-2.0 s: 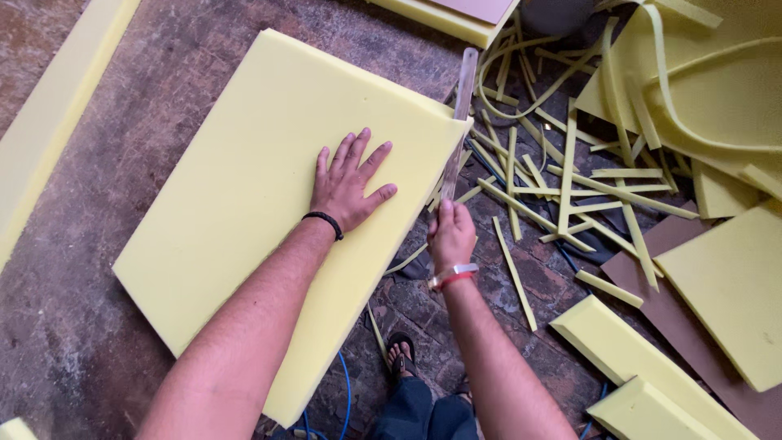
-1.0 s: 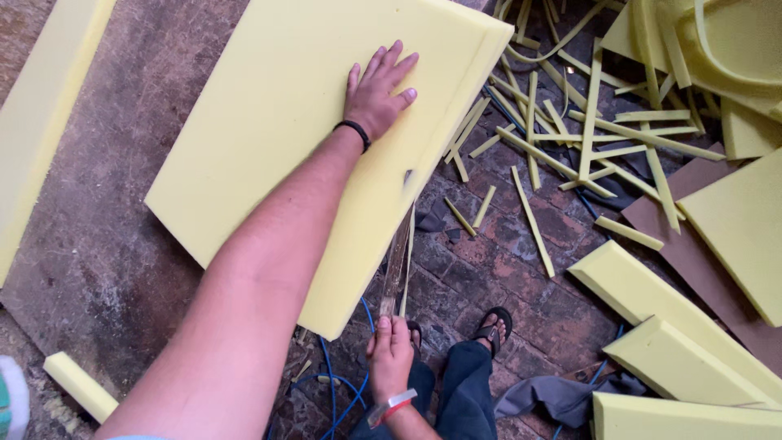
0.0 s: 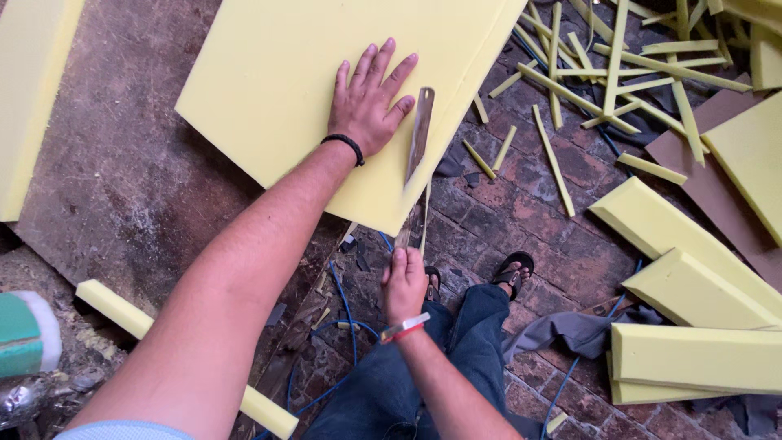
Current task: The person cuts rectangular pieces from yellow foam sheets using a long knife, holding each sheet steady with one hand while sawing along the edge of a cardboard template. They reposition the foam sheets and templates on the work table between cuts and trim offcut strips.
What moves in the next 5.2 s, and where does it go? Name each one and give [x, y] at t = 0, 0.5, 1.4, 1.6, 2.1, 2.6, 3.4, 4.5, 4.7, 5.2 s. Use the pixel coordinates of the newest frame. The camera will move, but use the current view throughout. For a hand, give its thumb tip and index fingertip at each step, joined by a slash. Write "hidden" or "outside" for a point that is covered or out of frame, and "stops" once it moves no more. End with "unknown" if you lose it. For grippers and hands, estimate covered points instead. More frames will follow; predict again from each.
long metal saw blade: [415, 167] [539, 194] [550, 91] [531, 17] [509, 15] [483, 44] [472, 83] [452, 139] [456, 109] [412, 186]
large angular yellow foam panel: [357, 55] [350, 76] [332, 7] [331, 0] [335, 7] [341, 9] [342, 15] outside outside [349, 6]
left hand: [412, 99]/[412, 57] [393, 144]/[388, 104] [495, 36]/outside [487, 7]/outside [478, 7]/outside outside [401, 145]/[415, 66] [442, 38]/outside [443, 36]/outside [422, 48]/[429, 17]
right hand: [393, 274]/[384, 284] [471, 267]/[459, 273] [517, 179]/[505, 186] [517, 110]/[505, 118] [479, 123]/[468, 129] [448, 168]/[437, 179] [452, 169]/[442, 177] [440, 206]/[430, 215] [435, 208]/[424, 220] [389, 269]/[379, 277]

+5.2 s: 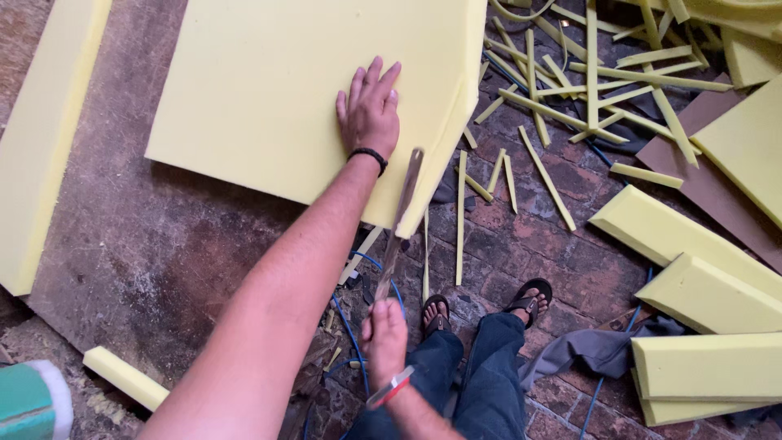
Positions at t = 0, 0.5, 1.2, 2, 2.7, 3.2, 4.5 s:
long metal saw blade: [400, 222] [549, 140] outside [467, 55] [423, 207] [407, 234] [716, 297]
large angular yellow foam panel: [320, 67] [332, 140] [350, 85] [353, 79] [356, 91] [345, 105] [324, 94]
left hand: [392, 96]/[395, 67] [422, 185]/[420, 133] [459, 50]/[424, 7] [431, 45]/[417, 12] [415, 15]/outside [375, 166]/[363, 127] [331, 223]/[354, 212]
right hand: [385, 306]/[375, 316] [483, 218]/[473, 223] [508, 64]/[497, 77] [458, 152]/[451, 166] [420, 258]/[414, 273] [401, 300]/[394, 309] [671, 404]/[652, 413]

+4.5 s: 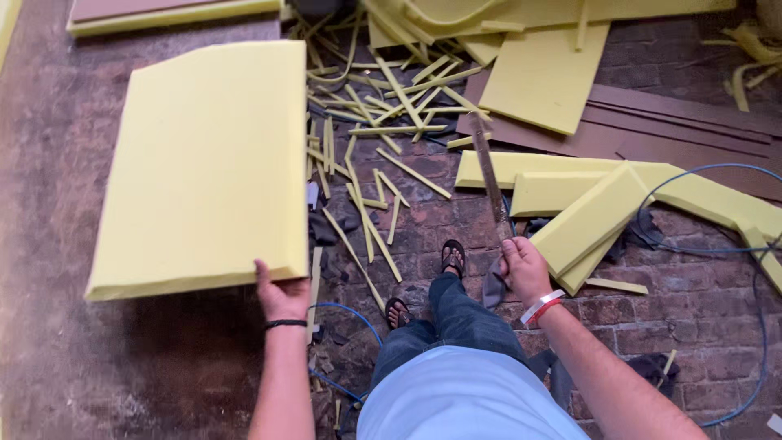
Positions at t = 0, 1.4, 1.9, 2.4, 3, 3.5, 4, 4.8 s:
long metal saw blade: [489, 175] [708, 383] [624, 206] [413, 41] outside outside [65, 3] [127, 11]
large angular yellow foam panel: [208, 171] [611, 255] [653, 244] [653, 244] hidden hidden hidden hidden
rectangular foam panel with brown board marked 5: [171, 10] [171, 10] [171, 10] [171, 10] [171, 10] [189, 47] [184, 44] [182, 46]
left hand: [255, 258]/[270, 248] [536, 263]/[535, 260] [397, 222]/[392, 215] [316, 170]/[314, 169] [248, 60]/[237, 60] [223, 52]/[167, 51] [223, 62]/[171, 64] [224, 65]/[171, 66]
right hand: [508, 243]/[505, 255] [652, 406]/[637, 404] [611, 251]/[600, 258] [452, 91]/[450, 101] [381, 32]/[381, 43] outside [117, 11]/[96, 8] [171, 16]/[145, 14]

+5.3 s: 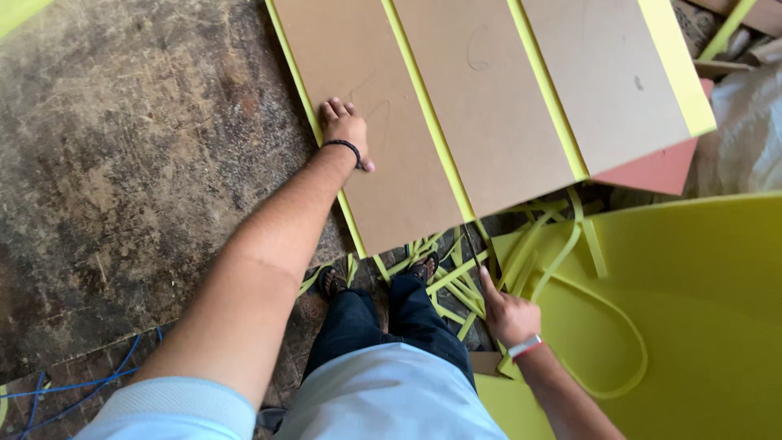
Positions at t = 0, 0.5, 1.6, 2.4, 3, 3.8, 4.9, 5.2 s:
long metal saw blade: [470, 244] [511, 236] [403, 178] [377, 224] [413, 200] [199, 62] [374, 333] [341, 267]
rectangular foam panel with brown board marked 5: [364, 110] [356, 107] [262, 203] [251, 213] [240, 212] [243, 208] [231, 185] [219, 179]
long yellow foam offcut strip: hidden hidden [249, 151] [241, 167] [233, 167] [259, 186] stops
short yellow foam offcut strip: hidden hidden [380, 189] [433, 173] stops
left hand: [368, 169]/[349, 101] [422, 232]/[426, 198] [227, 238]/[237, 208] [345, 243]/[350, 184] [367, 254]/[359, 194] [267, 235]/[229, 172] [264, 213]/[241, 175] [257, 274]/[226, 250]
right hand: [488, 297]/[483, 266] [513, 317]/[523, 291] [402, 247]/[414, 221] [374, 276]/[378, 244] [409, 281]/[421, 256] [231, 116]/[220, 88] [385, 377]/[379, 351] [363, 333]/[365, 308]

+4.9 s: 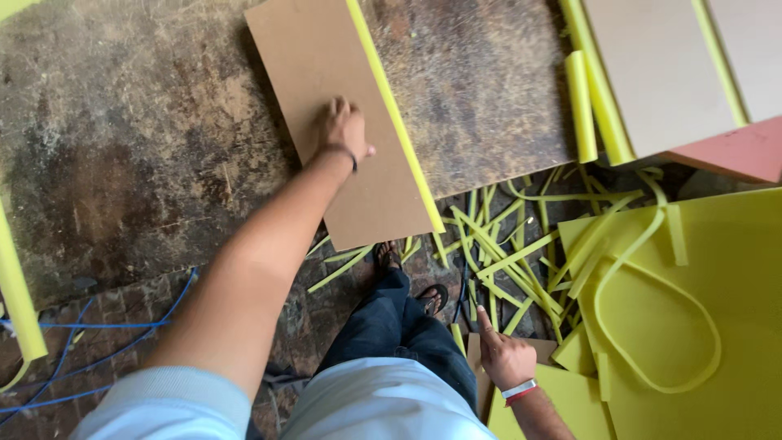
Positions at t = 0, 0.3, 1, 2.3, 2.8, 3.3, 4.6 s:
long metal saw blade: [472, 287] [453, 212] [573, 159] [586, 171] [484, 201] [544, 233] [500, 254]
rectangular foam panel with brown board marked 5: [342, 122] [343, 109] [306, 106] [320, 134] [323, 137] [365, 94] [371, 136]
long yellow foam offcut strip: [395, 112] [395, 112] [395, 112] [538, 189] [508, 206] [440, 222] hidden
short yellow foam offcut strip: [582, 106] [582, 106] [582, 106] [582, 106] [587, 182] hidden hidden
left hand: [373, 154]/[355, 113] [362, 213]/[335, 185] [289, 191]/[263, 176] [421, 179]/[430, 158] [318, 124]/[262, 111] [363, 53]/[343, 7] [464, 183]/[454, 183]
right hand: [480, 333]/[479, 304] [468, 282]/[474, 256] [548, 216]/[557, 204] [560, 241]/[572, 229] [500, 269]/[507, 248] [503, 282]/[522, 277] [470, 313]/[465, 309]

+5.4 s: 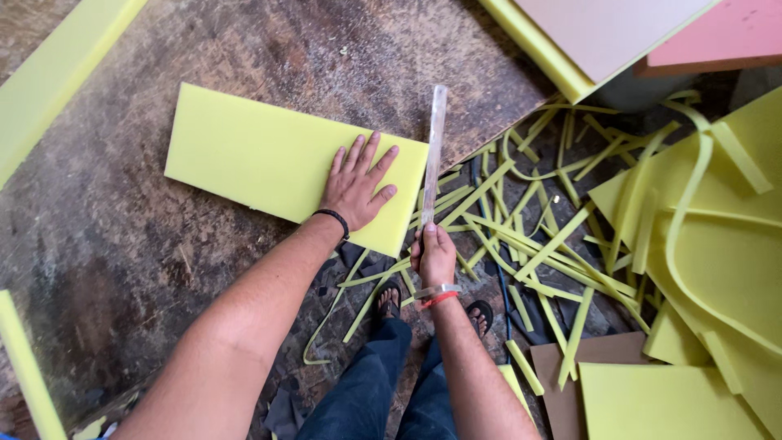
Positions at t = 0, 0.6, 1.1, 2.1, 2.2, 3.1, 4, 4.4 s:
long metal saw blade: [434, 154] [405, 224] [396, 269] [539, 185] [522, 194] [399, 253] [360, 279] [338, 289]
rectangular foam panel with brown board marked 5: [297, 167] [296, 172] [299, 169] [364, 233] [365, 231] [372, 219] [376, 210] [369, 213]
left hand: [394, 187]/[394, 146] [390, 189]/[392, 151] [395, 184]/[399, 148] [443, 199]/[452, 149] [445, 194]/[452, 143] [434, 172]/[445, 130] [345, 232]/[360, 201] [359, 224]/[373, 194]
right hand: [431, 230]/[416, 242] [408, 273]/[400, 286] [392, 315]/[379, 327] [482, 250]/[463, 254] [470, 252]/[452, 255] [376, 289]/[362, 293] [324, 326]/[312, 329] [299, 340]/[286, 346]

